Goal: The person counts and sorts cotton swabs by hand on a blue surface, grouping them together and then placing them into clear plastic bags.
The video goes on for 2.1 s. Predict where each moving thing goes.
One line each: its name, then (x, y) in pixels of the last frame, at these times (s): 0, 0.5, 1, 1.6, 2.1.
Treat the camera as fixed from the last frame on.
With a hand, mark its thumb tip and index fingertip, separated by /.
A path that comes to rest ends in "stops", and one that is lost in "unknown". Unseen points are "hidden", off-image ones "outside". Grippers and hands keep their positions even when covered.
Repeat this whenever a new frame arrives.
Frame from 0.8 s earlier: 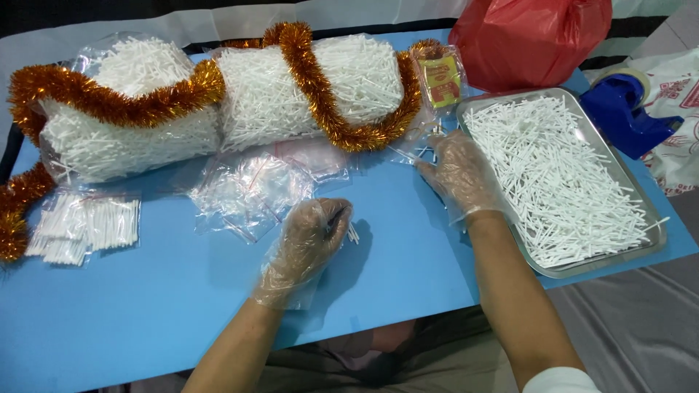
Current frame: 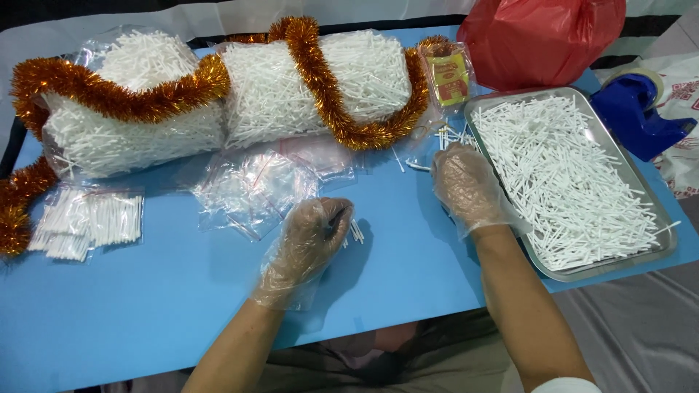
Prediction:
small bunch of white cotton swabs: (443, 142) (434, 146) (393, 154) (399, 143) (380, 170)
white cotton swab: hidden hidden hidden (386, 168) (356, 156)
left hand: (348, 216)/(350, 212) (358, 199)/(361, 191) (396, 175)/(395, 175) (385, 179)/(386, 185) (356, 165)/(363, 168)
right hand: (433, 168)/(438, 166) (421, 153)/(419, 159) (382, 168)/(382, 170) (395, 161)/(394, 161) (387, 167)/(387, 169)

